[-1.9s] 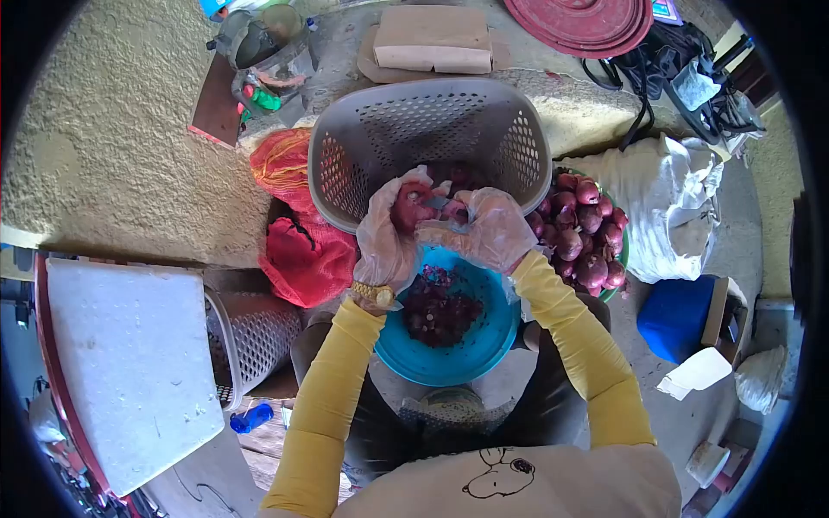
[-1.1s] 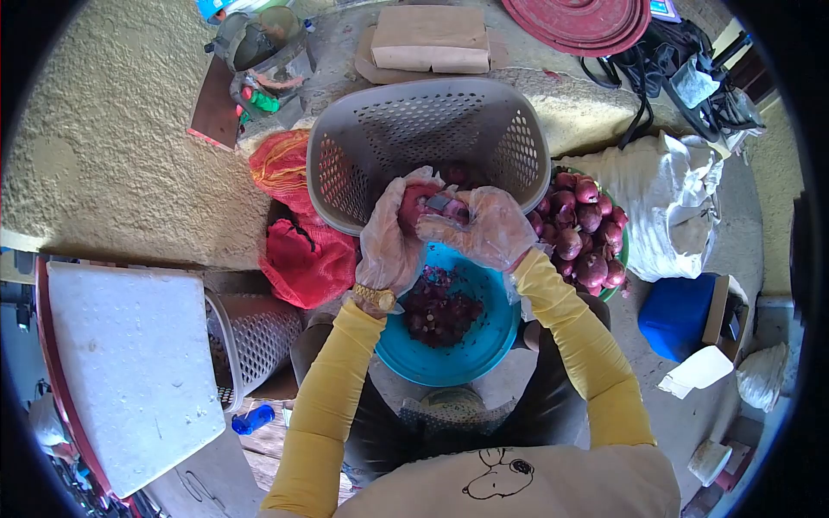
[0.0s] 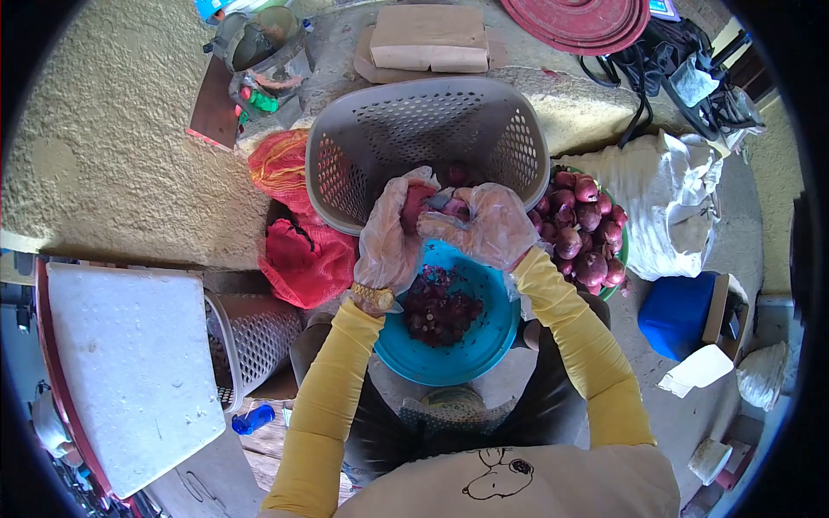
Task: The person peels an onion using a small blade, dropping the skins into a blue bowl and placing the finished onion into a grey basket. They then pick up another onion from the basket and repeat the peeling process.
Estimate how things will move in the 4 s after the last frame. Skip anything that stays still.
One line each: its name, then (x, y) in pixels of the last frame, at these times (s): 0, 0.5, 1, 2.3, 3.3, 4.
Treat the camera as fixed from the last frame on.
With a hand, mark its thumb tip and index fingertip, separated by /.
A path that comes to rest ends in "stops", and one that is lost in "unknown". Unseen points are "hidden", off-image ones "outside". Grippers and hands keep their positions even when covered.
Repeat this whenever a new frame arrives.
small knife blade: (442, 202) (442, 201) (447, 197) (438, 210) (426, 259) (437, 212)
left hand: (415, 192)/(428, 182) (422, 195)/(428, 179) (397, 191)/(419, 178) (400, 180)/(433, 185) stops
right hand: (423, 233)/(444, 209) (423, 229)/(451, 208) (431, 218)/(455, 208) (424, 245)/(450, 208) (429, 297)/(446, 258) (421, 248)/(448, 221)

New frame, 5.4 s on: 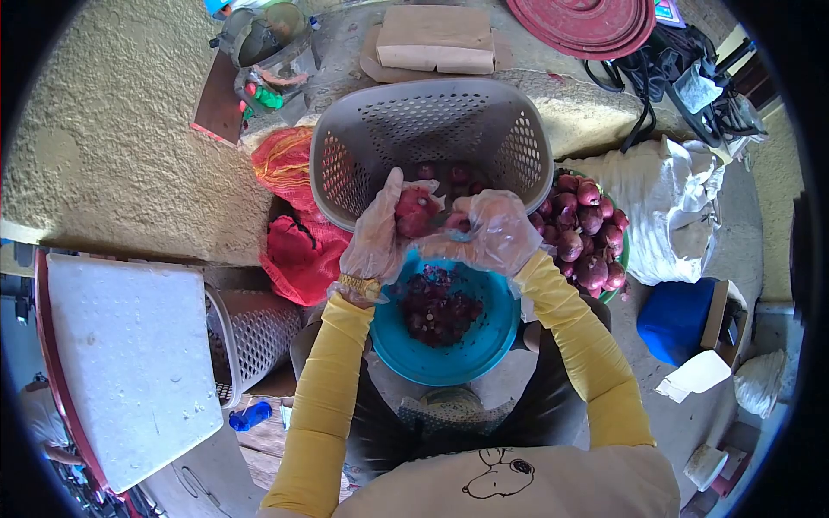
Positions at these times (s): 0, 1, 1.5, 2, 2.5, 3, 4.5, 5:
small knife blade: (442, 220) (445, 202) (441, 211) (439, 212) (440, 214) (437, 244) (438, 217) (423, 281)
left hand: (384, 171)/(425, 182) (403, 178)/(438, 191) (397, 176)/(437, 191) (397, 176)/(435, 192) (400, 177)/(438, 193) (391, 176)/(424, 188) (427, 198)/(435, 194) (383, 177)/(416, 183)
right hand: (426, 259)/(455, 223) (430, 245)/(454, 211) (437, 247)/(460, 210) (434, 249)/(456, 212) (429, 241)/(451, 220) (425, 265)/(454, 247) (422, 245)/(452, 233) (424, 310)/(447, 278)

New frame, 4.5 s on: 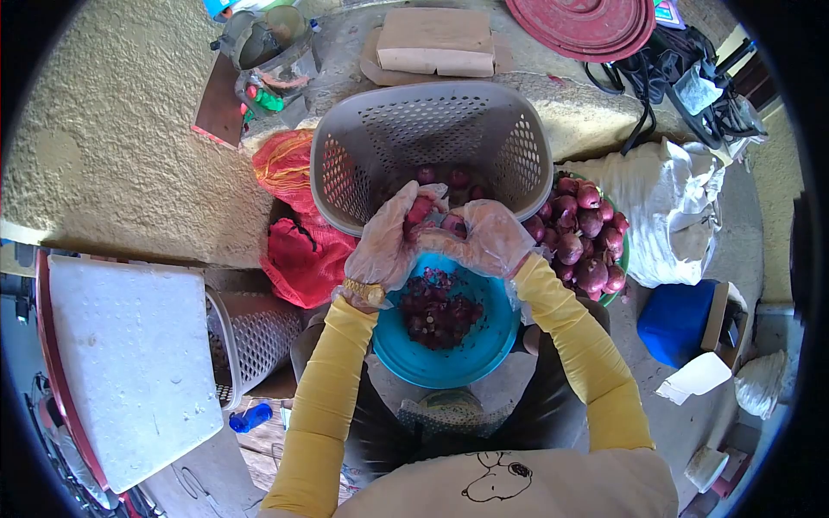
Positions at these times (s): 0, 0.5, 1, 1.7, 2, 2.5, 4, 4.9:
small knife blade: (438, 220) (423, 285) (440, 218) (444, 212) (441, 220) (430, 263) (442, 224) (446, 217)
left hand: (426, 202)/(435, 198) (383, 181)/(416, 187) (419, 200)/(424, 193) (414, 200)/(425, 197) (410, 198)/(422, 193) (406, 195)/(414, 196) (416, 197)/(436, 209) (411, 192)/(429, 195)
right hand: (422, 249)/(452, 237) (424, 314)/(447, 281) (426, 265)/(456, 226) (427, 251)/(453, 224) (425, 253)/(451, 228) (426, 289)/(450, 257) (436, 250)/(464, 220) (432, 258)/(462, 213)

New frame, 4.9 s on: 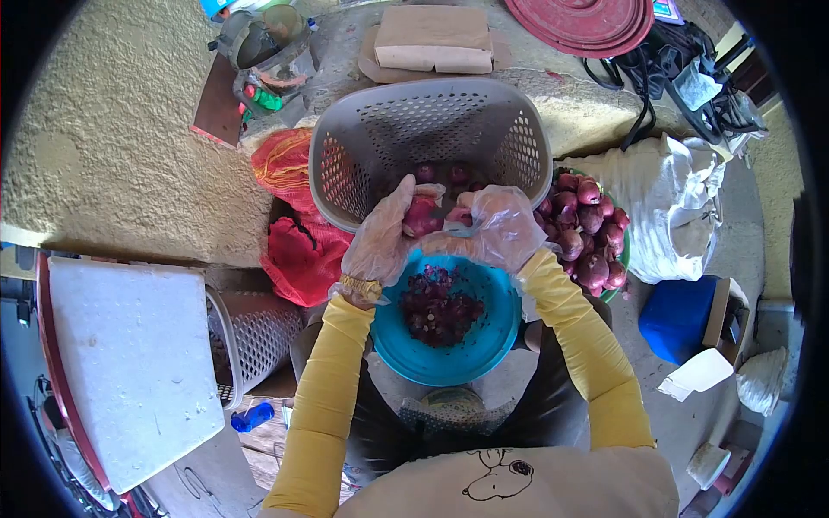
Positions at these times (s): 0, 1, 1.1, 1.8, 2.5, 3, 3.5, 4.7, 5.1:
small knife blade: (444, 214) (442, 236) (439, 214) (442, 224) (444, 223) (442, 221) (444, 213) (433, 260) (437, 270)
left hand: (409, 188)/(427, 192) (398, 179)/(432, 193) (404, 187)/(427, 194) (421, 198)/(427, 195) (398, 178)/(424, 187) (429, 225)/(433, 195) (433, 203)/(442, 195) (420, 200)/(418, 196) (392, 179)/(424, 187)
right hand: (431, 254)/(461, 209) (428, 263)/(455, 230) (433, 250)/(462, 216) (435, 248)/(457, 224) (436, 258)/(462, 222) (432, 256)/(462, 216) (442, 246)/(465, 204) (427, 280)/(450, 256) (431, 300)/(454, 262)

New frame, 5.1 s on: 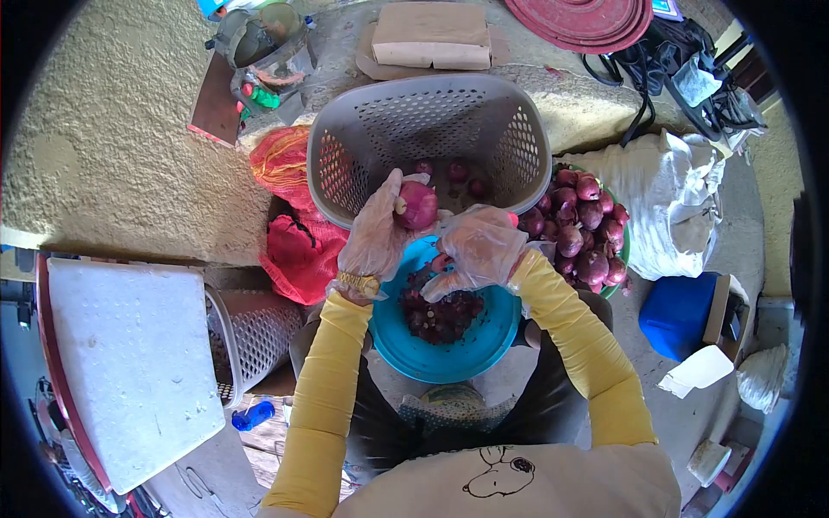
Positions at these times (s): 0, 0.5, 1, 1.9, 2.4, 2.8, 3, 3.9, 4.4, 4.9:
small knife blade: (435, 267) (444, 211) (444, 223) (442, 218) (447, 219) (437, 234) (446, 209) (439, 216) (438, 217) (429, 270)
left hand: (390, 176)/(422, 183) (407, 180)/(437, 196) (422, 236)/(421, 176) (421, 226)/(422, 176) (429, 218)/(428, 195) (395, 181)/(418, 187) (397, 175)/(433, 189) (405, 177)/(424, 186) (392, 171)/(425, 183) (390, 172)/(414, 177)
right hand: (430, 297)/(453, 258) (435, 246)/(466, 206) (434, 248)/(463, 218) (431, 255)/(465, 216) (431, 241)/(471, 223) (427, 266)/(453, 229) (431, 249)/(462, 214) (423, 251)/(449, 213) (425, 239)/(453, 227) (435, 296)/(453, 264)

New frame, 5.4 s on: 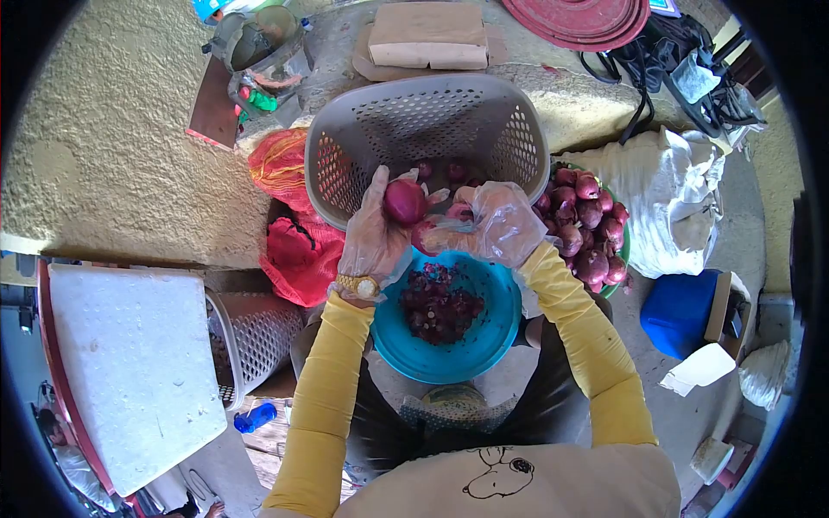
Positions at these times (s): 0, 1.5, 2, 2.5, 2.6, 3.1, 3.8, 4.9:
red onion: (404, 202) (398, 200) (413, 208) (419, 214) (419, 214) (419, 214) (412, 212) (422, 217)
small knife blade: (442, 220) (432, 267) (444, 197) (442, 210) (442, 212) (439, 227) (434, 236) (440, 228)
left hand: (379, 169)/(410, 173) (364, 166)/(404, 179) (386, 173)/(425, 191) (423, 236)/(414, 170) (431, 228)/(420, 177) (408, 227)/(409, 170) (393, 178)/(420, 188) (417, 191)/(434, 202)
right hand: (430, 248)/(448, 203) (434, 298)/(448, 260) (435, 236)/(457, 209) (438, 243)/(460, 209) (436, 241)/(460, 210) (433, 249)/(457, 226) (430, 272)/(460, 233) (439, 255)/(466, 220)

